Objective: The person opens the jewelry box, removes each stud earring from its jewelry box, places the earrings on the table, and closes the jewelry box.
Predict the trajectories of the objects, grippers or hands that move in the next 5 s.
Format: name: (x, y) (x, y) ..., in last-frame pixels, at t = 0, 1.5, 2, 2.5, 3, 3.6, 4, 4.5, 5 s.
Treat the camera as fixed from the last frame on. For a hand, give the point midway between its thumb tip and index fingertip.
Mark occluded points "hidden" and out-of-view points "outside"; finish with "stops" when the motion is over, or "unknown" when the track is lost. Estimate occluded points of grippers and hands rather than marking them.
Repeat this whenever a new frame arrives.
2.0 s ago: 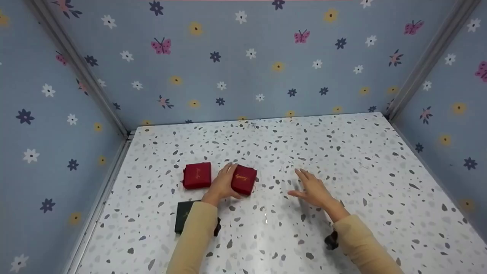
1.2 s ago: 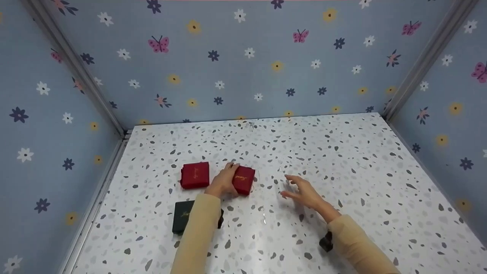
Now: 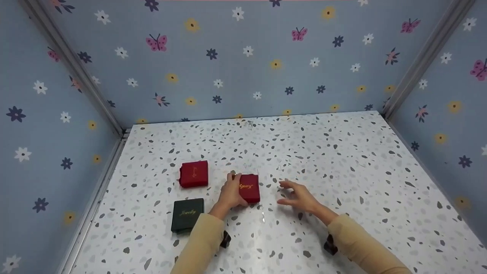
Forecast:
red jewelry box lid with gold lettering: (247, 186) (267, 200) stops
red jewelry box base with black lining: (250, 200) (271, 214) stops
left hand: (240, 185) (258, 199) (260, 199) (260, 199) (261, 200) stops
right hand: (273, 188) (271, 199) stops

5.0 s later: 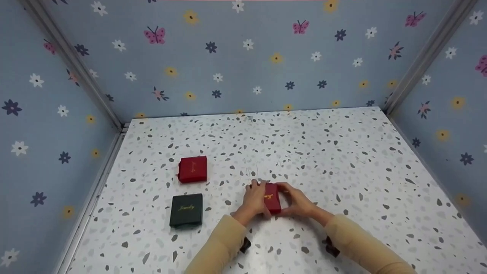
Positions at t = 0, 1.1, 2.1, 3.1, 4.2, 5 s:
red jewelry box lid with gold lettering: (268, 196) (263, 192) (236, 195) (235, 200) stops
red jewelry box base with black lining: (273, 211) (271, 210) (264, 199) stops
left hand: (263, 195) (259, 190) (232, 193) (230, 197) (242, 187) (254, 191)

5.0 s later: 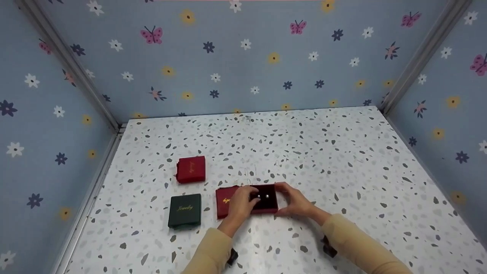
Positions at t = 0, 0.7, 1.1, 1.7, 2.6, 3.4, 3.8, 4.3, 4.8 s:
pearl stud earring: (259, 196) (259, 196) (259, 197) (259, 196) (258, 187) (249, 169) (243, 166) (240, 165) (239, 165)
left hand: (253, 191) (254, 191) (255, 192) (255, 191) (253, 181) (243, 165) (236, 162) (233, 161) (230, 159)

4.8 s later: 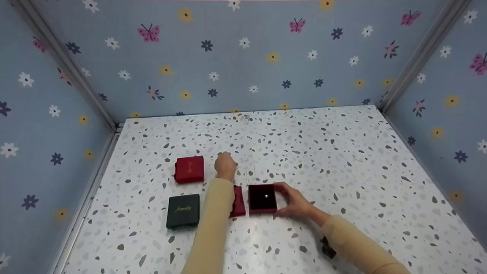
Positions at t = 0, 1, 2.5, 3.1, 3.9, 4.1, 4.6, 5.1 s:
left hand: (228, 159) (227, 158) (240, 164) (253, 178) (262, 193) (262, 193) (262, 191) (262, 188)

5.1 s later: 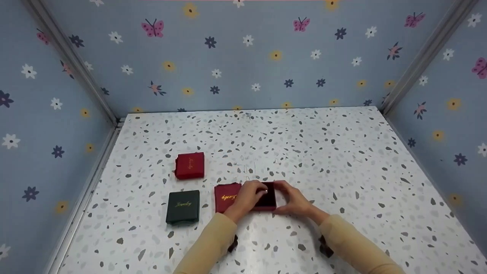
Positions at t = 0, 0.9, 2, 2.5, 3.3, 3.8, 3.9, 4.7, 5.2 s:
pearl stud earring: (266, 191) (257, 179) (239, 170) (237, 171) (237, 171) (237, 170) (237, 170) hidden hidden
left hand: (262, 186) (252, 174) (234, 167) (232, 167) (230, 168) (227, 166) (227, 165) (233, 171) (235, 186)

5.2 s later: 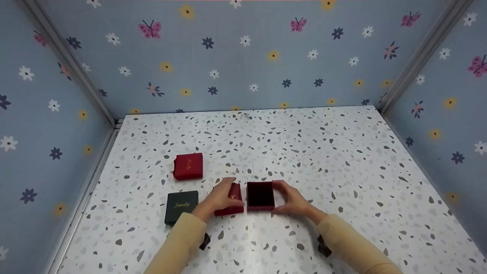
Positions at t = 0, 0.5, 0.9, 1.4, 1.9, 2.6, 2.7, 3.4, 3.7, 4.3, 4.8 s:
red jewelry box lid with gold lettering: (232, 196) (234, 196) (235, 197) (236, 196) (246, 194) (264, 194) stops
red jewelry box base with black lining: (260, 196) (261, 196) (260, 196) (260, 196) (262, 196) (271, 200) (271, 205) stops
left hand: (234, 186) (232, 194) (232, 194) (233, 194) (244, 192) (260, 190) (262, 190) (264, 189) stops

